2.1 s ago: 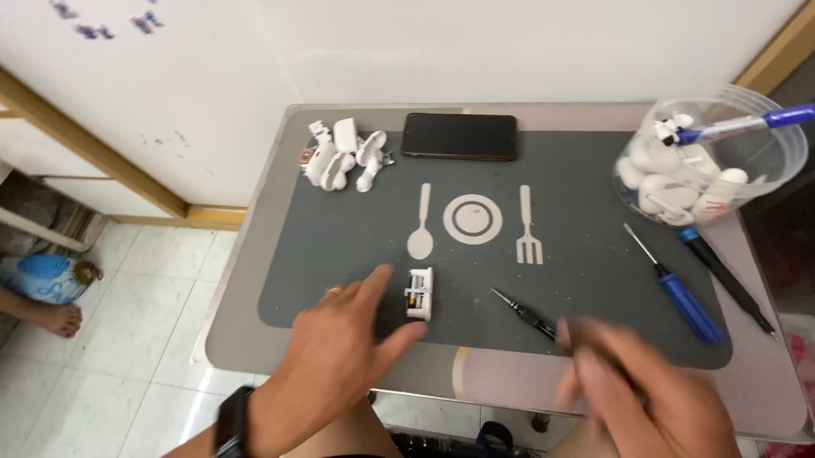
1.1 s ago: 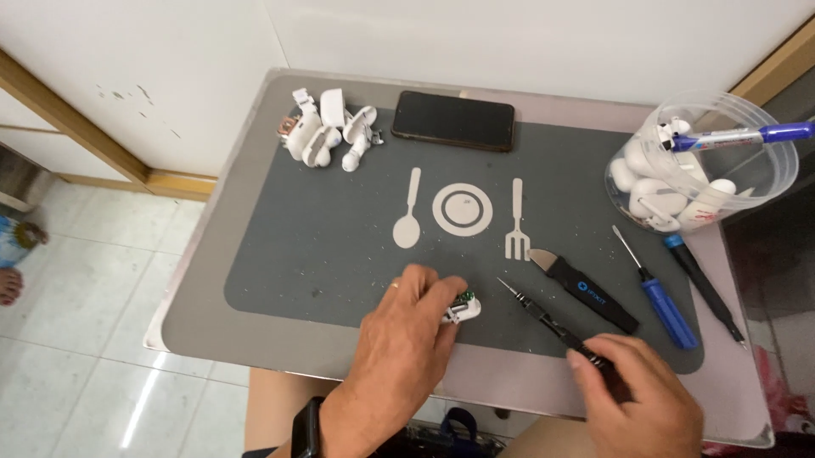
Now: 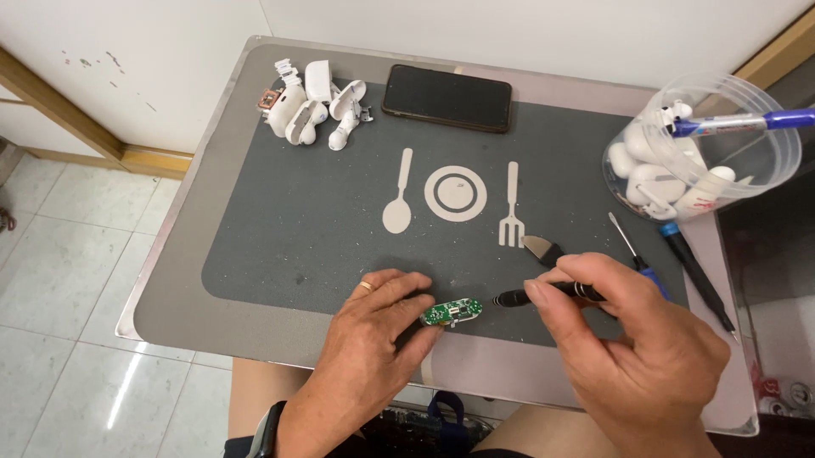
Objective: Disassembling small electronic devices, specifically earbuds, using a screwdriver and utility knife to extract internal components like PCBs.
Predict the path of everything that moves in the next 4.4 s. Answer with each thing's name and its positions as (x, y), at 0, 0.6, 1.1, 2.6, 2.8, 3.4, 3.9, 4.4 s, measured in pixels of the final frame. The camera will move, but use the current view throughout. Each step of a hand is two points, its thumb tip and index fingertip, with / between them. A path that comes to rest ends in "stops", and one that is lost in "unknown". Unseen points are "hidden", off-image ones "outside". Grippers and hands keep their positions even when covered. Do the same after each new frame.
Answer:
black precision screwdriver: (545, 294) (537, 291) (530, 286) (519, 278) (500, 276) (488, 292) stops
right hand: (546, 269)/(568, 265) (526, 273)/(549, 267) (518, 268)/(545, 266) (497, 263)/(511, 262) (494, 279)/(474, 252) (496, 269)/(479, 246) (495, 267)/(472, 242) (484, 276)/(469, 245)

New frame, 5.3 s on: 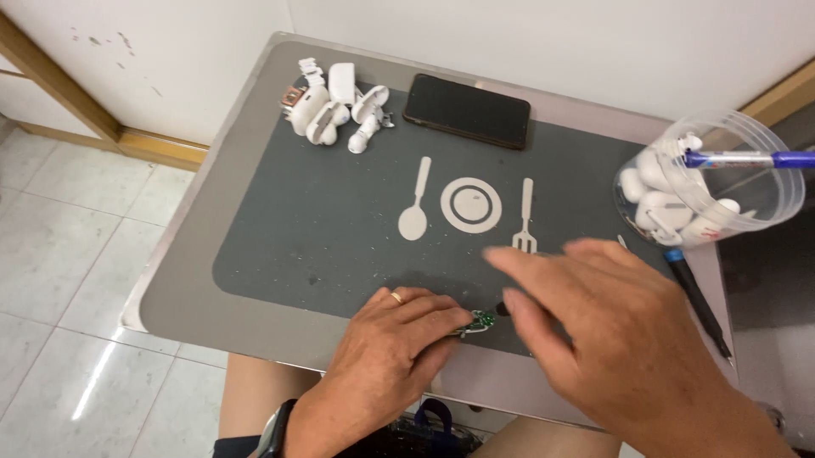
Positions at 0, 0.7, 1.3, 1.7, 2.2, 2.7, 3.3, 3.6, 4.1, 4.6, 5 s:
green circuit board: (476, 321) (467, 326) (476, 321) (476, 320) (484, 304) (473, 314) (486, 319) (493, 321) (493, 321) (478, 321) (478, 322)
white plastic inner housing: (476, 329) (470, 333) (480, 329) (480, 327) hidden hidden (509, 322) (491, 331) (491, 331) (488, 331) (483, 332)
black precision screwdriver: (503, 308) (519, 304) (521, 305) (523, 305) (539, 302) (555, 298) (599, 311) (628, 323) (639, 332) (573, 331) (549, 329)
left hand: (454, 340)/(467, 316) (448, 328)/(469, 312) (446, 329)/(468, 312) (447, 329)/(467, 312) (479, 319)/(486, 275) (475, 325)/(503, 280) (502, 309)/(497, 319) (488, 282)/(485, 289) (452, 195)/(421, 203) (465, 340)/(468, 314) (466, 337)/(465, 317)
right hand: (518, 290)/(491, 256) (495, 316)/(481, 245) (509, 292)/(495, 257) (534, 315)/(477, 260) (529, 293)/(492, 253) (529, 287)/(532, 251) (593, 325)/(577, 270) (651, 324)/(651, 308) (684, 339)/(675, 330) (556, 308)/(579, 294) (541, 312)/(563, 290)

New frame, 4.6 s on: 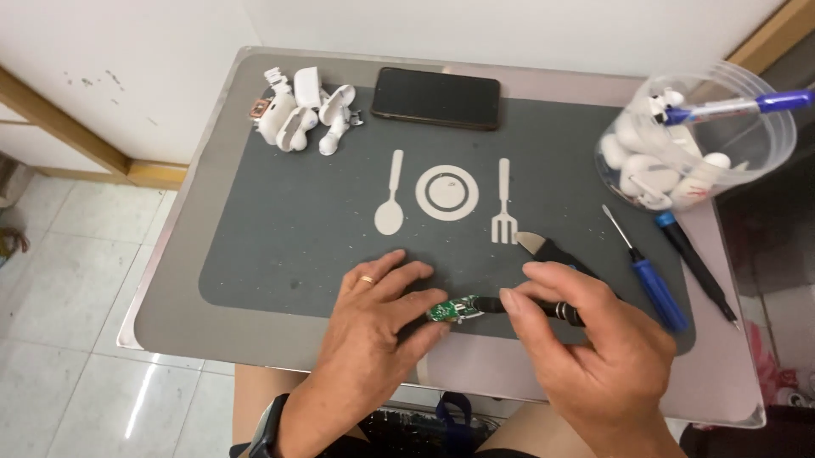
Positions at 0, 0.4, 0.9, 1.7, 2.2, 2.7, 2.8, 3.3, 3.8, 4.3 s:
green circuit board: (452, 308) (452, 308) (448, 309) (447, 308) (440, 313) (435, 314) (434, 314) (429, 315) hidden hidden
black precision screwdriver: (532, 308) (511, 308) (500, 306) (484, 283) hidden hidden hidden hidden hidden hidden
left hand: (443, 328)/(445, 302) (443, 325)/(441, 305) (443, 326)/(441, 306) (439, 322)/(439, 307) (441, 322)/(445, 304) (443, 318)/(450, 314) (443, 318)/(437, 329) (439, 321)/(442, 311) (437, 314)/(422, 332) (441, 316)/(442, 320)
right hand: (516, 286)/(534, 270) (503, 291)/(520, 267) (486, 286)/(501, 268) (480, 249)/(478, 255) (430, 255)/(438, 277) (447, 280)/(452, 310) (448, 301)/(384, 288) (447, 270)/(463, 306) (409, 274)/(440, 306) (429, 265)/(438, 298)

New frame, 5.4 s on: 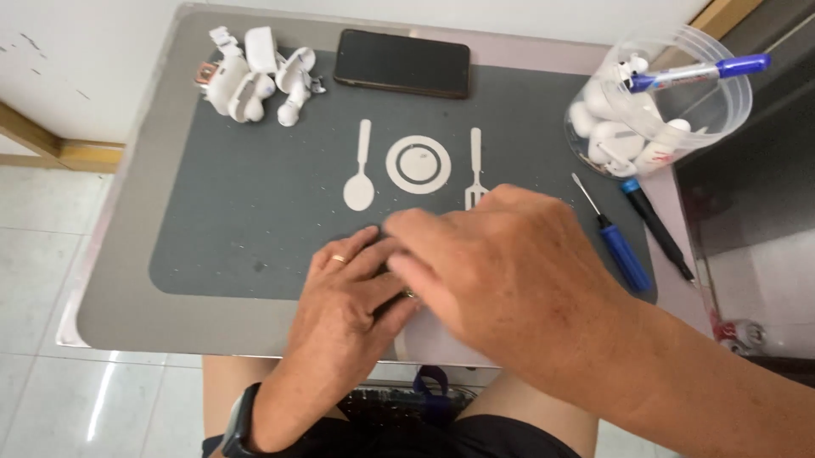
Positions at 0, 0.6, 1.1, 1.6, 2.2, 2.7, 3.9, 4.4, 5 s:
green circuit board: hidden (417, 291) (417, 290) (413, 292) (418, 288) (412, 291) (434, 284) stops
black precision screwdriver: hidden hidden hidden hidden hidden hidden (574, 278) (624, 262) (533, 307)
left hand: (421, 300)/(427, 280) (418, 293)/(415, 294) (417, 292)/(419, 286) (419, 291)/(410, 300) (417, 298)/(427, 261) (427, 299)/(430, 276) (415, 147)/(392, 169) (435, 310)/(419, 250) (432, 304)/(437, 289)
right hand: (402, 240)/(425, 259) (413, 265)/(360, 238) (413, 265)/(358, 240) (423, 260)/(361, 243) (401, 297)/(366, 243) (440, 278)/(372, 250) (608, 261)/(599, 245) (669, 261)/(652, 240) (459, 302)/(449, 274)

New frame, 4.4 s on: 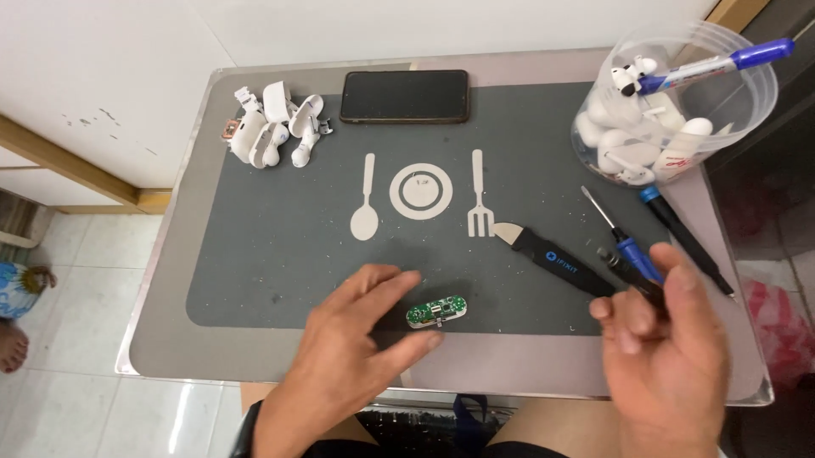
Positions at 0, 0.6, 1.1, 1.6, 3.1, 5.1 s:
green circuit board: (437, 309) (435, 306) (402, 277) (401, 279) (409, 263) (210, 166)
white plastic inner housing: (439, 319) (446, 328) (454, 317) (467, 318) (457, 338) (242, 166)
black precision screwdriver: (633, 280) (534, 332) (547, 320) (558, 326) (538, 357) hidden
left hand: (432, 337)/(416, 277) (422, 332)/(431, 316) (391, 298)/(399, 297) (410, 334)/(434, 310) (422, 298)/(431, 302) (515, 407)/(508, 419)
right hand: (682, 278)/(662, 255) (455, 329)/(449, 299) (473, 322)/(459, 298) (481, 331)/(473, 299) (462, 369)/(463, 318) unknown

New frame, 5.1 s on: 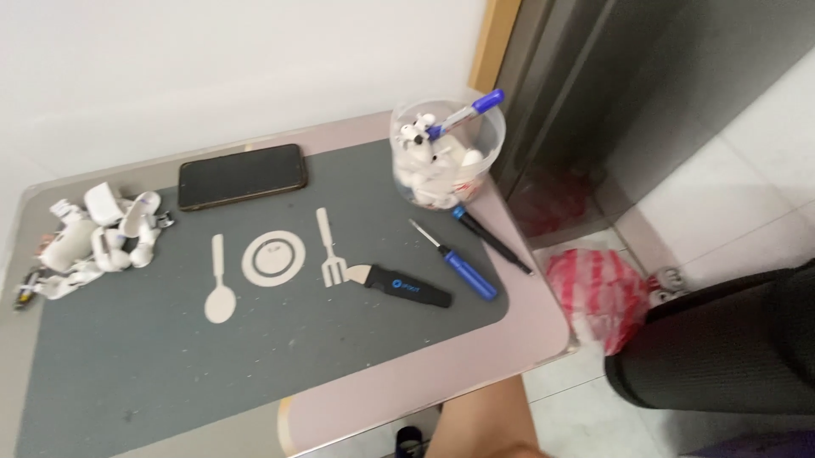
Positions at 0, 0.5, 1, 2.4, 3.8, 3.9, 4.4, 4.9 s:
black precision screwdriver: hidden hidden (513, 378) (390, 350) (340, 349) (353, 345) (398, 320) (398, 320)
black iFixit prying knife: (401, 285) (401, 285) (401, 285) (401, 285) (401, 285) (401, 285) (396, 276) (337, 371)
white earbud charging case: hidden hidden hidden (306, 366) (227, 390) (227, 388) (238, 385) (195, 391)

